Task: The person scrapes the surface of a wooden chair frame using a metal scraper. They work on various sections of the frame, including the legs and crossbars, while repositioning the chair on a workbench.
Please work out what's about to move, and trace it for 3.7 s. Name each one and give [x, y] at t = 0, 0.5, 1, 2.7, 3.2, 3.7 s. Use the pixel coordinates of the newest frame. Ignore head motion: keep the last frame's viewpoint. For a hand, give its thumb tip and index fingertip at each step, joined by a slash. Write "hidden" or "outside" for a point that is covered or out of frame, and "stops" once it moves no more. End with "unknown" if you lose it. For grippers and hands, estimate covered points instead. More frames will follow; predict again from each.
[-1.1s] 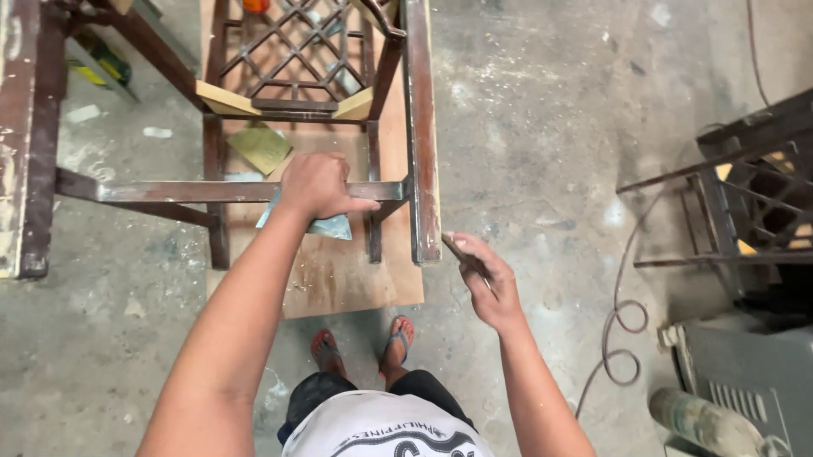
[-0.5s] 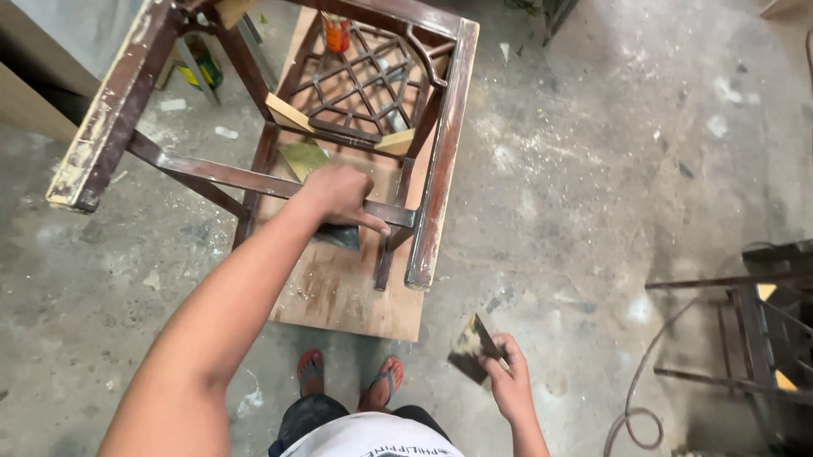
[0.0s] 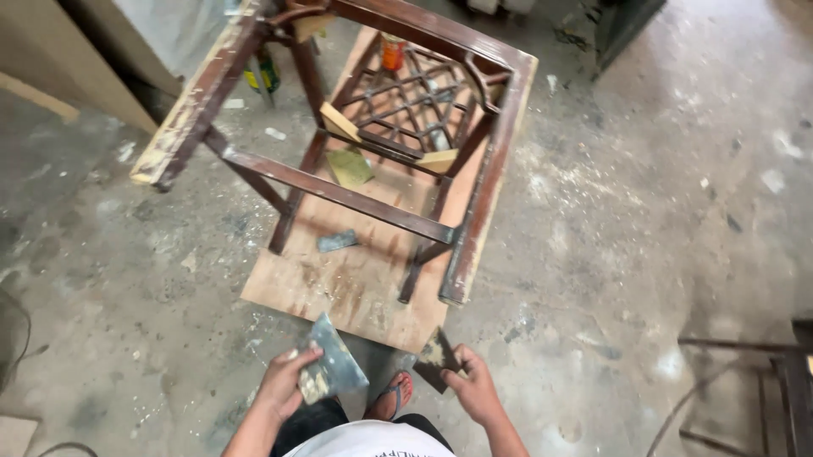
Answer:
small dark metal scraper: [437, 359] [236, 333] [101, 287] [178, 133] [233, 87] [238, 24]
wide blue-grey metal scraper with putty: [330, 362] [208, 340] [54, 321] hidden hidden hidden
left hand: [323, 352]/[320, 346] [184, 326]/[210, 318] [35, 308]/[38, 309] unknown
right hand: [444, 374]/[457, 372] [247, 348]/[208, 325] [138, 310]/[79, 292] [170, 141]/[170, 146] [219, 85]/[246, 97] [226, 29]/[236, 24]

